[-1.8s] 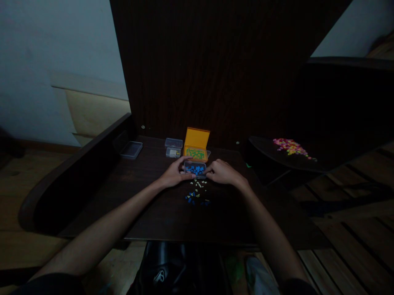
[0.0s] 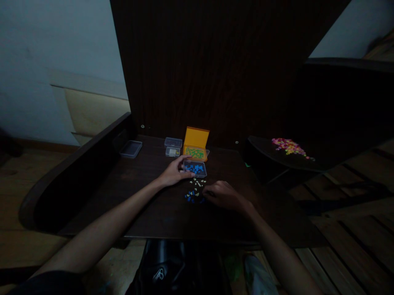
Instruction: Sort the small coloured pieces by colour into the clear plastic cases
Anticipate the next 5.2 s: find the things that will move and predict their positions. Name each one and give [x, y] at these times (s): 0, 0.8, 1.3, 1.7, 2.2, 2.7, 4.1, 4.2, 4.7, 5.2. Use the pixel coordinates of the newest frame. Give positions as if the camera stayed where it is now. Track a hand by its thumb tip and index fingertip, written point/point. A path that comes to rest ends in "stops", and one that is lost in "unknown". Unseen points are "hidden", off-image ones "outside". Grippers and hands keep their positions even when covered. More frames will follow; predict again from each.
small blue piece: [203, 193] [205, 176] [203, 171] [205, 169] hidden hidden hidden hidden hidden hidden
right hand: [207, 196]/[204, 197] [206, 179]/[205, 179] [203, 172]/[204, 172] [207, 170]/[204, 170] [209, 177]/[203, 173] [210, 178]/[206, 176] [204, 170]/[201, 169] [202, 168]/[199, 167] [197, 167]/[194, 167] [196, 166]/[194, 167]

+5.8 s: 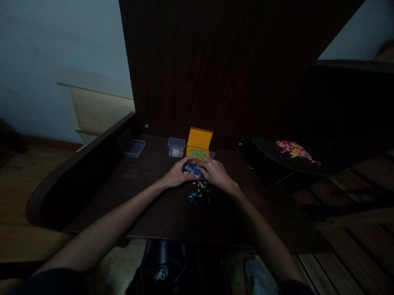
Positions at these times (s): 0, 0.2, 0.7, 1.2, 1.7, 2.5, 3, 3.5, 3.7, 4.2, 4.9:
small blue piece: hidden hidden hidden [196, 193] [196, 193] [199, 167] [199, 169] hidden hidden hidden hidden
right hand: [199, 168]/[195, 168] [201, 168]/[196, 167] [206, 168]/[200, 169] [199, 197]/[197, 196] [198, 197]/[197, 195] [200, 166]/[199, 167] [199, 168]/[198, 169] [203, 168]/[197, 167] [201, 169]/[196, 167] [203, 169]/[196, 168] [205, 171]/[198, 170]

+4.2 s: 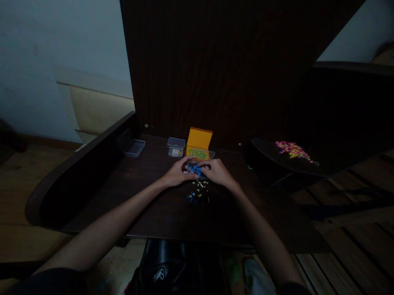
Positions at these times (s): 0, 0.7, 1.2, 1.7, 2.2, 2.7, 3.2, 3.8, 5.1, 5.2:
small blue piece: hidden hidden hidden [192, 194] [201, 172] [195, 167] [194, 168] hidden hidden hidden
right hand: [203, 169]/[196, 167] [204, 171]/[197, 170] [199, 187]/[196, 187] [194, 195]/[192, 196] [202, 174]/[200, 175] [196, 168]/[193, 168] [194, 168]/[191, 169] [197, 170]/[192, 169] [190, 195]/[190, 196] [192, 190]/[191, 192]

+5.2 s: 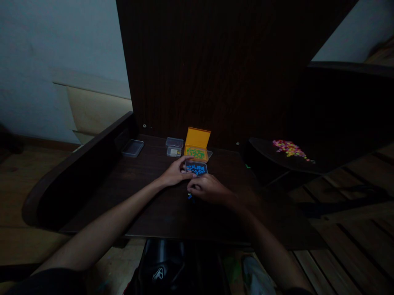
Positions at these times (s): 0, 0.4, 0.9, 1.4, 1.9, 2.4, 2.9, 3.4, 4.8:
small blue piece: [188, 190] [194, 167] [194, 168] hidden hidden hidden hidden hidden hidden
right hand: [191, 190]/[189, 191] [196, 168]/[194, 169] [195, 169]/[192, 170] [197, 168]/[192, 168] [200, 170]/[193, 169] [199, 170]/[193, 169] [199, 171]/[194, 171] [200, 173]/[192, 173] [205, 203]/[201, 204]

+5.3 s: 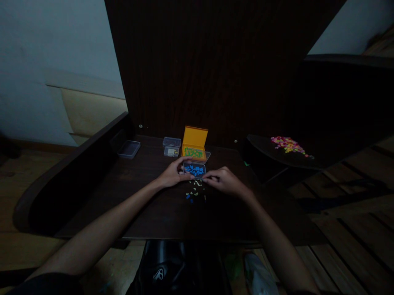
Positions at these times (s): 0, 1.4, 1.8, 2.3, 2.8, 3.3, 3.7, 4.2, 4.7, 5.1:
small blue piece: hidden hidden hidden hidden [203, 199] [205, 183] [203, 174] [203, 174] [203, 173] hidden
right hand: [205, 182]/[202, 183] [209, 174]/[201, 175] [211, 187]/[207, 188] [209, 202]/[205, 203] [207, 201]/[202, 202] [206, 185]/[205, 185] [205, 175]/[203, 176] [205, 174]/[202, 174] stops

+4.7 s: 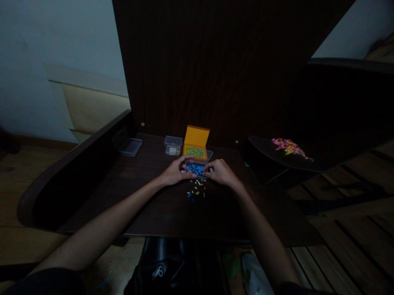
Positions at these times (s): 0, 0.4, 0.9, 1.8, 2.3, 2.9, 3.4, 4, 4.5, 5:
right hand: [205, 174]/[202, 172] [205, 173]/[202, 171] [204, 177]/[203, 177] [196, 203]/[191, 198] [197, 202]/[190, 199] [196, 200]/[189, 201] [195, 203]/[190, 202] [196, 203]/[191, 199] [197, 202]/[194, 199] [194, 201]/[190, 197]

